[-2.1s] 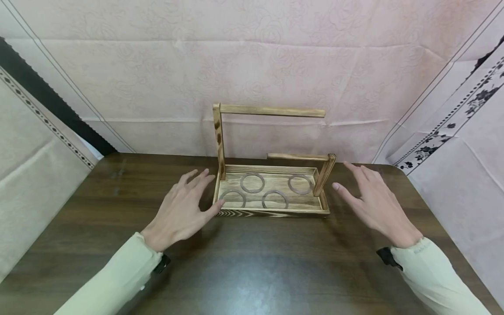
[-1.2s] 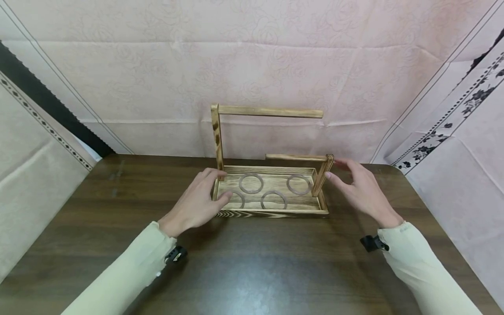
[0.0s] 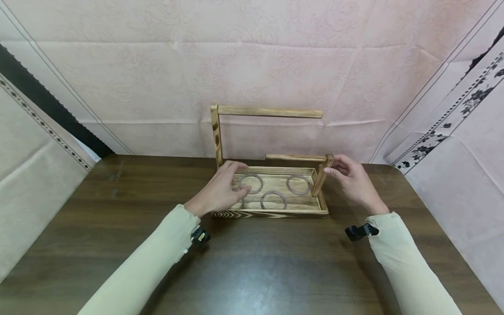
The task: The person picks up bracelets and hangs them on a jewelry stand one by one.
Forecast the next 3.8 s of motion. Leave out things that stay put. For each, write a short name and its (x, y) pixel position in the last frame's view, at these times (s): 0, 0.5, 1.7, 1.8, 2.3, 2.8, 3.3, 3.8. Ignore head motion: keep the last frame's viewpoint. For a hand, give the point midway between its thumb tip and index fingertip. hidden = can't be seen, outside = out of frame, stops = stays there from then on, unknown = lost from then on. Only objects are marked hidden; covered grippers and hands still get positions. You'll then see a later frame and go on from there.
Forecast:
left hand: (248, 177) (254, 177) (272, 178) (274, 179) (279, 178) (289, 181) (298, 184) (301, 186)

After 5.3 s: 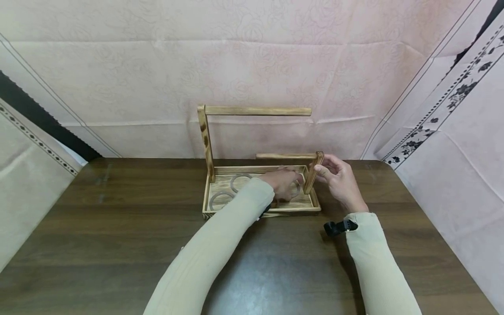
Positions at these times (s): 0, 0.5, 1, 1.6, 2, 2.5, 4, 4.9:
translucent pale pink bangle: (290, 186) (291, 187) (288, 186) (283, 186) (277, 186) (274, 189) (262, 191) (254, 184)
left hand: (295, 191) (296, 193) (293, 191) (287, 192) (282, 193) (278, 193) (267, 194) (259, 186)

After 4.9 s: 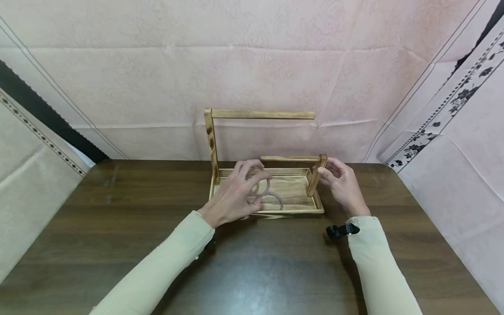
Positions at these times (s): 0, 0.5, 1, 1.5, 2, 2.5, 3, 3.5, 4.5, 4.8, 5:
translucent pale pink bangle: (259, 186) (259, 179) (262, 174) (267, 171) (271, 169) (274, 167) (278, 167) (282, 167) (287, 168) stops
left hand: (263, 188) (263, 183) (265, 177) (269, 173) (273, 170) (276, 170) (280, 171) (283, 171) (290, 172) stops

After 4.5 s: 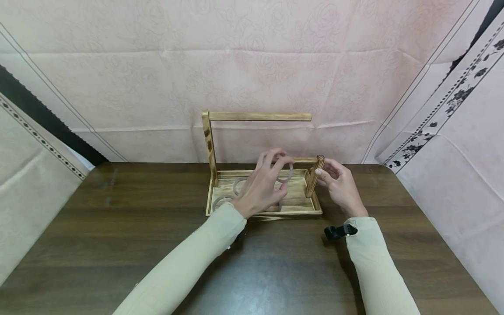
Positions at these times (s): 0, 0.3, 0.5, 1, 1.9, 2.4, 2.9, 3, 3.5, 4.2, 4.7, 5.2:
translucent pale pink bangle: (284, 170) (287, 169) (288, 169) (292, 169) (296, 168) stops
left hand: (288, 173) (290, 173) (291, 174) (294, 174) (299, 173) (302, 175) (300, 178) (298, 179) (289, 181) (278, 190) (276, 196) (274, 204)

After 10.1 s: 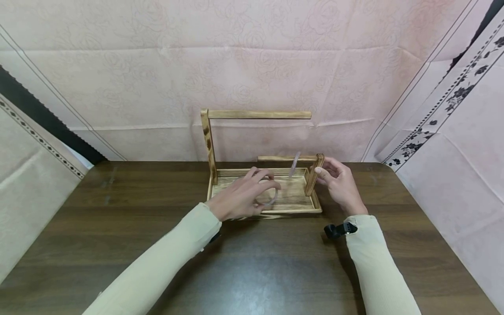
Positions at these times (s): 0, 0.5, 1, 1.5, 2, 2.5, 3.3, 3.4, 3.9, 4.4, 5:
translucent pale pink bangle: (266, 193) (264, 194) (258, 191) (254, 185) (251, 179) (253, 173) (263, 171) (265, 170) (271, 170) (275, 170) (278, 170)
left hand: (273, 198) (268, 198) (264, 194) (259, 189) (254, 182) (257, 175) (267, 173) (269, 173) (274, 173) (279, 173) (282, 172)

